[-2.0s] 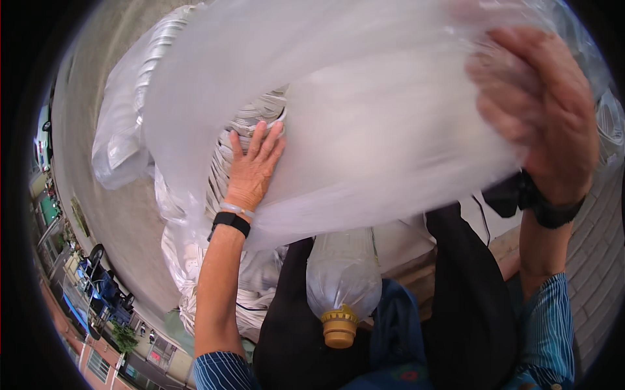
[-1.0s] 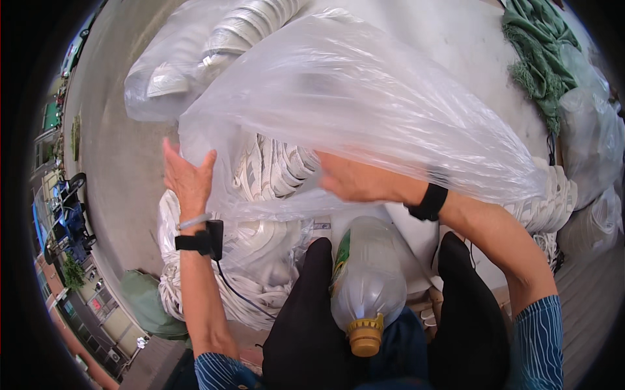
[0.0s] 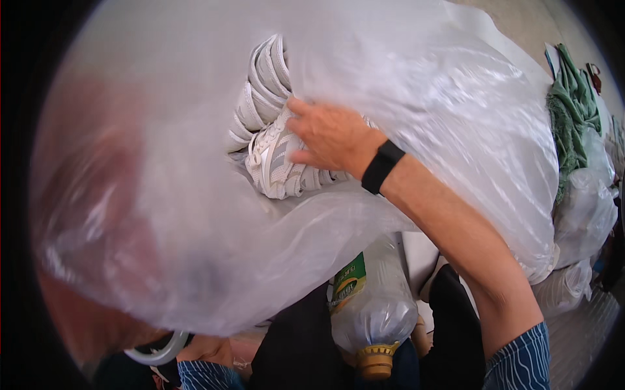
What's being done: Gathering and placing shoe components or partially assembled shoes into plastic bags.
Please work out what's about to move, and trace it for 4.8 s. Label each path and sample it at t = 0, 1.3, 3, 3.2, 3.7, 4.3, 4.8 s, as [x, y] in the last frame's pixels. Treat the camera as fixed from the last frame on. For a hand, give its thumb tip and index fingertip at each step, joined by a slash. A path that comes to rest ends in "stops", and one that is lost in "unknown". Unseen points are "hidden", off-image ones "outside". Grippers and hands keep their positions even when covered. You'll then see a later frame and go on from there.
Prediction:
large translucent plastic bag: [283, 166] [236, 219] [332, 119] [330, 115] [333, 113] [325, 103] [334, 111]
long stack of white grey-striped shoe uppers: [298, 156] [286, 159] [397, 148] [398, 150] [368, 146] [364, 119] [346, 137]
left hand: [66, 161]/[72, 95] [59, 182]/[68, 166] [349, 205]/[331, 193] [340, 210]/[318, 198] [315, 208]/[303, 199] [394, 198]/[411, 177] [386, 182]/[411, 162]
right hand: [283, 157]/[280, 124] [360, 165]/[321, 154] [422, 106]/[438, 98] [418, 108]/[436, 101] [382, 130]/[385, 119] [420, 111]/[403, 105] [419, 177]/[426, 147]

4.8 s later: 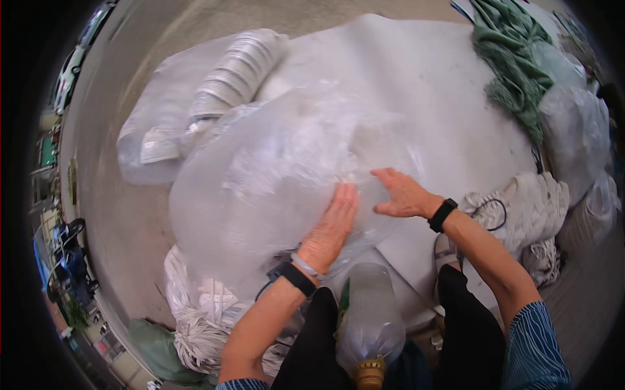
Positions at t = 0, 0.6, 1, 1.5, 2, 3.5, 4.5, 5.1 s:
large translucent plastic bag: [278, 185] [328, 188] [463, 249] [445, 236] [342, 211] [252, 203] [342, 210] [422, 217]
long stack of white grey-striped shoe uppers: [298, 200] [328, 176] [297, 199] [318, 195] [354, 194] hidden [324, 229] [333, 226]
left hand: [343, 222]/[357, 196] [337, 215]/[356, 190] [317, 238]/[328, 211] [316, 242]/[329, 222] [337, 234]/[352, 224] [160, 265]/[116, 219] [312, 219]/[300, 207] [494, 258]/[487, 235]
right hand: [377, 201]/[375, 172] [432, 175]/[423, 178] [439, 306]/[441, 303] [416, 276]/[413, 259] [362, 190]/[367, 170] unknown

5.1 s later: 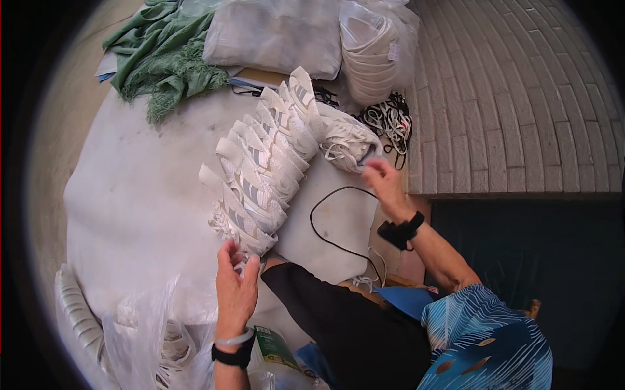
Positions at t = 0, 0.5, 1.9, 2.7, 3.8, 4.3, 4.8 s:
short stack of white shoe uppers: [347, 138] [340, 147] [408, 134] [330, 93] [342, 92] [347, 99] [355, 114]
left hand: [254, 259]/[237, 243] [260, 249]/[224, 221] [245, 267]/[217, 240] [241, 274]/[223, 259] [235, 284]/[225, 276] [220, 306]/[210, 296] outside
right hand: [366, 168]/[367, 162] [374, 145]/[359, 156] [444, 138]/[426, 132] [312, 98]/[332, 83] [309, 117]/[331, 103] [319, 124]/[337, 110] [330, 110]/[349, 109]

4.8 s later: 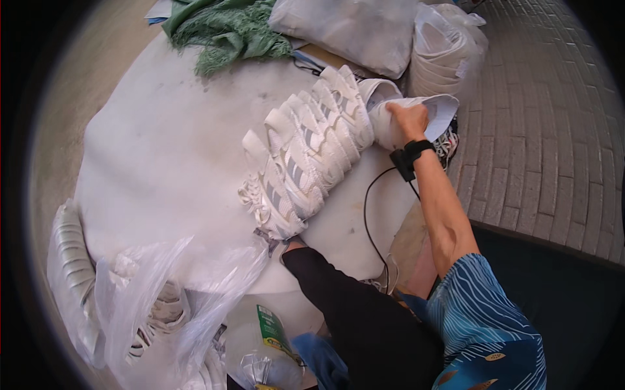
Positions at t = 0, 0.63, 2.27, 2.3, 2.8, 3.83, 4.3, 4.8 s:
large translucent plastic bag: [166, 307] [166, 307] [166, 307] [166, 307] [166, 307] [166, 307] [166, 307] [160, 320]
short stack of white shoe uppers: [410, 119] [409, 113] [398, 82] [395, 83] [401, 97] [395, 165] [416, 177] [350, 287]
left hand: outside outside outside outside outside outside [178, 353]/[156, 339] [209, 386]/[197, 380]
right hand: [387, 108]/[405, 112] [394, 104]/[410, 109] [392, 85]/[420, 75] [390, 87]/[418, 78] [385, 91]/[403, 77] [392, 138]/[392, 143] [435, 164]/[431, 162] [454, 300]/[407, 239]

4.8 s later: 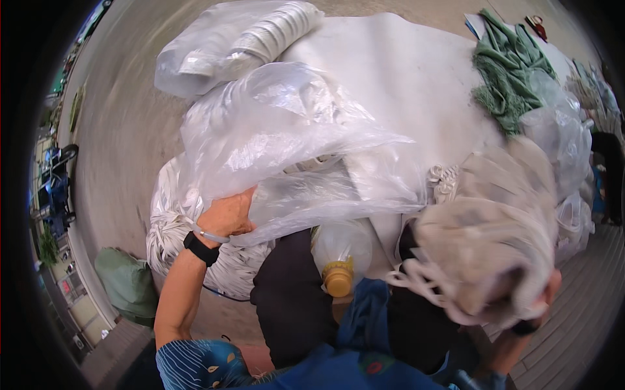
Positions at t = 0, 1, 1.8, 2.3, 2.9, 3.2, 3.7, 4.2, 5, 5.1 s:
large translucent plastic bag: [288, 146] [265, 113] [278, 141] [258, 126] [259, 120] [266, 131] [283, 141] [277, 143] [277, 132] [276, 132]
short stack of white shoe uppers: [478, 255] [376, 204] [346, 159] [325, 175] [314, 176] [316, 182] [350, 182] [345, 185] [350, 190] [349, 190]
left hand: [251, 220]/[245, 206] [238, 143]/[231, 116] [253, 192]/[250, 170] [157, 159]/[172, 140] [221, 150]/[222, 137] [273, 176]/[273, 153] [281, 228]/[282, 224] [310, 184]/[311, 175] [313, 180]/[321, 179] [312, 180]/[321, 179]
right hand: [523, 288]/[519, 253] [426, 203]/[384, 162] [354, 167]/[355, 147] [316, 202]/[319, 184] [303, 205]/[301, 186] [315, 205]/[309, 184] [358, 196]/[354, 179] [361, 183]/[365, 172] [325, 112]/[329, 114] [322, 112]/[324, 116]

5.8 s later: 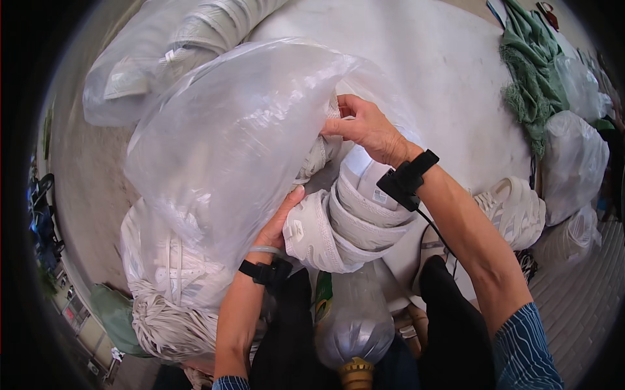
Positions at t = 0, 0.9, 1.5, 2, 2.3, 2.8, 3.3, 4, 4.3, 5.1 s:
large translucent plastic bag: [249, 146] [206, 148] [228, 137] [230, 143] [166, 170] [197, 137] [209, 122] [213, 116] [204, 133] [207, 135]
short stack of white shoe uppers: [347, 216] [307, 223] stops
long stack of white grey-striped shoe uppers: [312, 156] [238, 189] [219, 206] [234, 201] [199, 197] [199, 197] [199, 197] [243, 177] [255, 189] [257, 190]
left hand: [299, 189]/[311, 197] [118, 236]/[117, 170] [186, 233]/[164, 213] [185, 225]/[177, 209] [103, 274]/[104, 202] [112, 199]/[106, 160] [170, 168]/[165, 134] [264, 169]/[263, 115] [231, 164]/[228, 148] [208, 179]/[201, 163]
right hand: [321, 128]/[328, 111] [298, 152]/[297, 136] [298, 126]/[291, 113] [294, 161]/[289, 149] [337, 101]/[330, 88] [310, 93]/[307, 79] unknown

